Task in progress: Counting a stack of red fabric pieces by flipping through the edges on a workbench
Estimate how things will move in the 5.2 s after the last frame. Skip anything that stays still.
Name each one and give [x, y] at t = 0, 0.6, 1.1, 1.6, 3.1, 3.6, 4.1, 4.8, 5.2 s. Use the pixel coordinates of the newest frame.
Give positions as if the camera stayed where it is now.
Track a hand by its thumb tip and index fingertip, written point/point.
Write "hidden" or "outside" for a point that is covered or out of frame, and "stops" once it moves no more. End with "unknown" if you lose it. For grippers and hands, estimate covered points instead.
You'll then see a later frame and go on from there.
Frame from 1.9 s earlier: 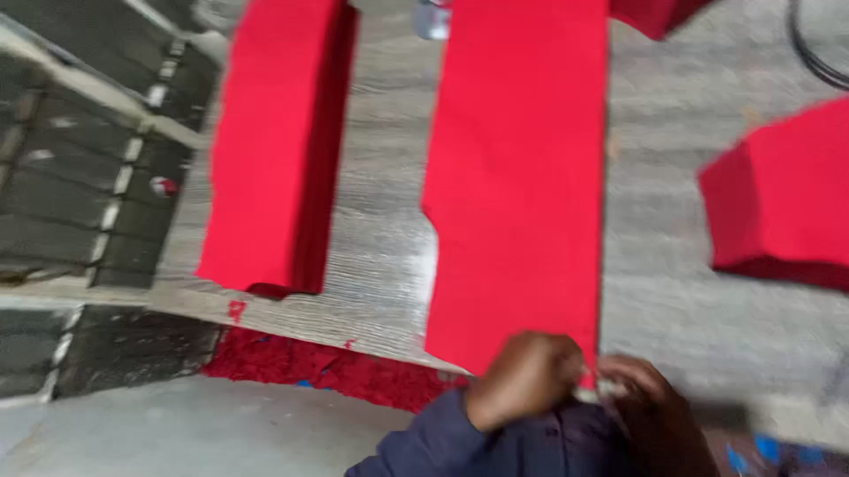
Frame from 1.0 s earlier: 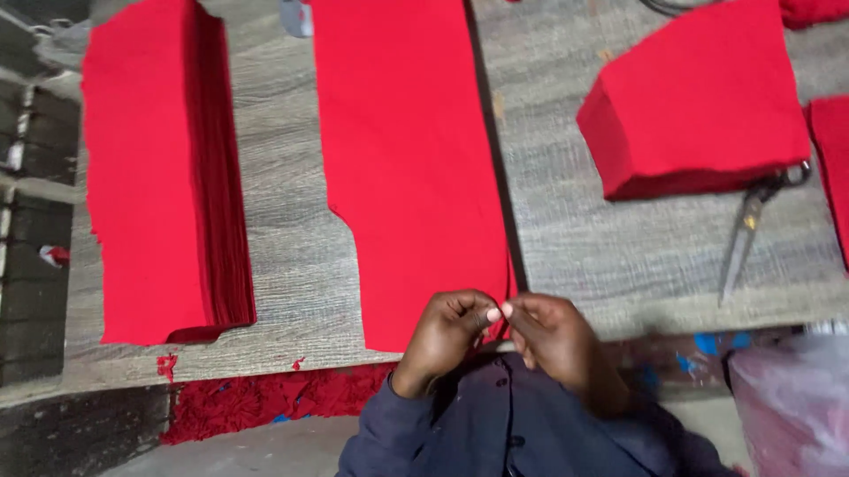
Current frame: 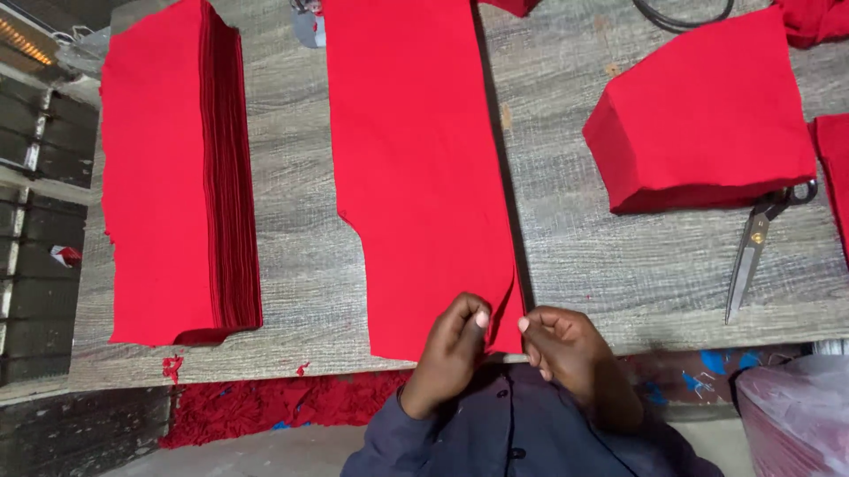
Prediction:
stack of long red fabric panels: [424, 166] [420, 171] [417, 162] [406, 164] [411, 167] [412, 168] [402, 166] [407, 164] [407, 162]
left hand: [485, 312]/[486, 325] [518, 344]/[503, 339] [503, 331]/[504, 340] [481, 330]/[472, 308] [487, 350]/[491, 350] [497, 342]/[499, 340] [487, 345]/[487, 345] [480, 348]/[496, 340] [493, 340]/[495, 339]
right hand: [518, 321]/[532, 356] [546, 350]/[515, 332] [513, 328]/[512, 350] [513, 330]/[500, 329] [546, 350]/[527, 332] [522, 327]/[514, 336] [516, 328]/[518, 343] [546, 344]/[526, 333] [537, 324]/[529, 337]

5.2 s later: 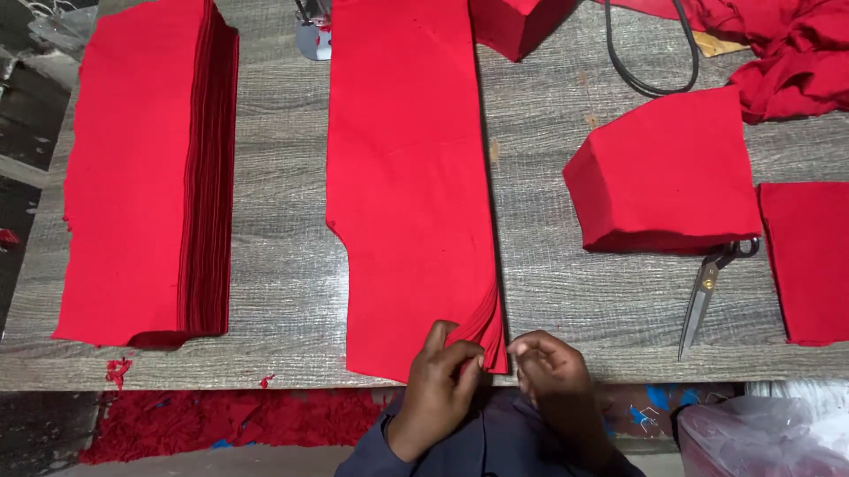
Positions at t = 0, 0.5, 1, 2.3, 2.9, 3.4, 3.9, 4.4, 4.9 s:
left hand: [479, 358]/[480, 357] [475, 365]/[477, 367] [457, 365]/[464, 342] [484, 378]/[472, 357] [479, 364]/[477, 364] [477, 367]/[484, 372] [464, 358]/[462, 357] [484, 364]/[484, 367] [472, 364]/[472, 366]
right hand: [519, 346]/[510, 358] [485, 348]/[489, 367] [524, 345]/[511, 348] [486, 356]/[484, 368] [515, 362]/[501, 354] [495, 348]/[493, 366] [495, 350]/[482, 354] [519, 351]/[509, 352] [503, 356]/[505, 373]

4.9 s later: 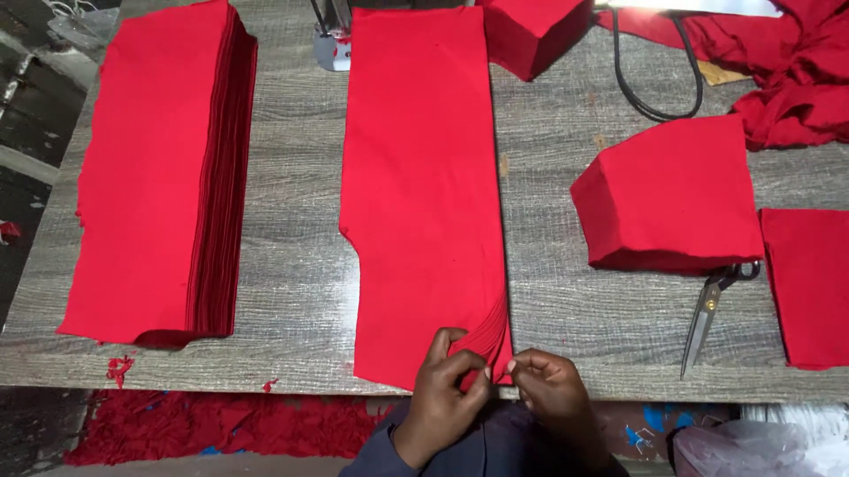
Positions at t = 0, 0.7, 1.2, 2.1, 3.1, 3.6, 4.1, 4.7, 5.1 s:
stack of long red fabric panels: [423, 192] [425, 190] [431, 192] [427, 195] [428, 193] [445, 199] [447, 208] [445, 198] [438, 198]
left hand: [485, 370]/[484, 372] [498, 375]/[493, 374] [496, 368]/[495, 377] [503, 380]/[493, 377] [500, 379]/[493, 360] [498, 377]/[493, 373] [504, 366]/[504, 363] [502, 363]/[501, 366] [497, 365]/[498, 372]
right hand: [511, 365]/[513, 382] [527, 379]/[511, 363] [521, 351]/[521, 380] [528, 380]/[508, 364] [500, 367]/[504, 389] outside/[659, 473] unknown

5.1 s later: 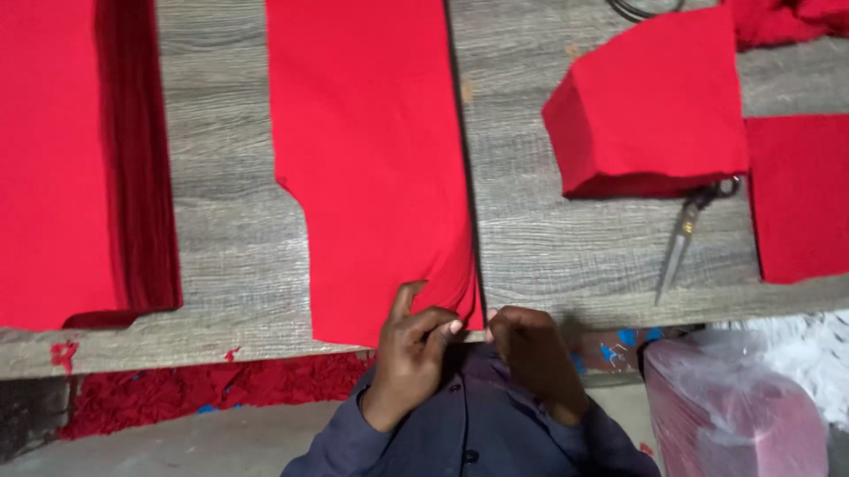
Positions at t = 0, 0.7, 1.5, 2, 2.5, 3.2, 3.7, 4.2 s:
stack of long red fabric panels: [373, 133] [371, 129] [382, 133] [378, 125] [375, 130] [381, 128] [386, 124] [407, 119]
left hand: [456, 320]/[458, 327] [458, 326]/[456, 330] [471, 322]/[468, 316] [465, 324]/[467, 319] [464, 325]/[465, 316] [469, 319]/[471, 315] [464, 323]/[472, 318] [486, 320]/[483, 318]
right hand: [484, 312]/[496, 347] [478, 310]/[486, 338] [510, 319]/[481, 305] [482, 305]/[480, 329] [505, 318]/[474, 312] [475, 305]/[474, 323] [483, 302]/[482, 326] [498, 301]/[504, 330]

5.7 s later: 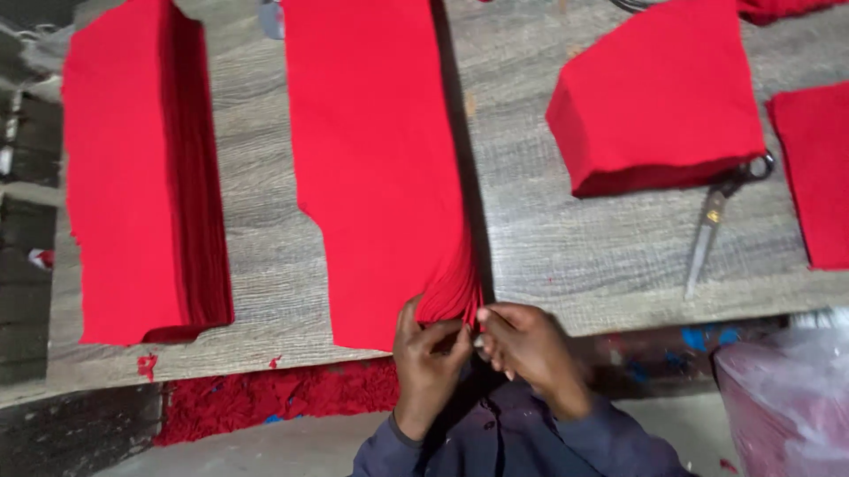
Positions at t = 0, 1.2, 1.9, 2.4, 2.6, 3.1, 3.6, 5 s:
stack of long red fabric panels: [382, 155] [391, 154] [418, 152] [373, 154] [350, 163] [347, 180] [341, 217] [388, 164]
left hand: [464, 326]/[461, 323] [479, 352]/[477, 332] [493, 328]/[494, 324] [460, 336]/[469, 325] [441, 334]/[442, 327] [417, 368]/[422, 357] [455, 366]/[451, 345] [475, 336]/[476, 331]
right hand: [484, 316]/[475, 325] [479, 363]/[465, 323] [514, 311]/[508, 324] [471, 313]/[476, 339] [465, 314]/[470, 333] [493, 376]/[482, 330] [466, 375]/[471, 336] [489, 327]/[485, 339]

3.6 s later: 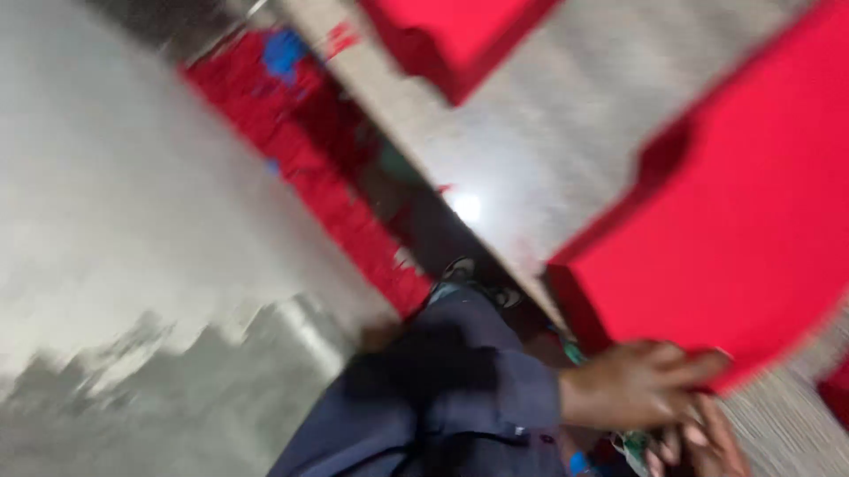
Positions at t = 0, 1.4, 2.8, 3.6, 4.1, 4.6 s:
stack of long red fabric panels: [769, 192] outside outside outside outside outside
left hand: [687, 416]/[707, 400] [783, 441]/[785, 437] [774, 439]/[782, 435] [791, 450]/[789, 443] [746, 437]/[772, 439] [753, 442]/[773, 438]
right hand: [699, 438]/[704, 403] [760, 430]/[749, 435] [762, 449]/[760, 429] [759, 421]/[736, 446] [725, 454]/[728, 407] [734, 442]/[734, 415]

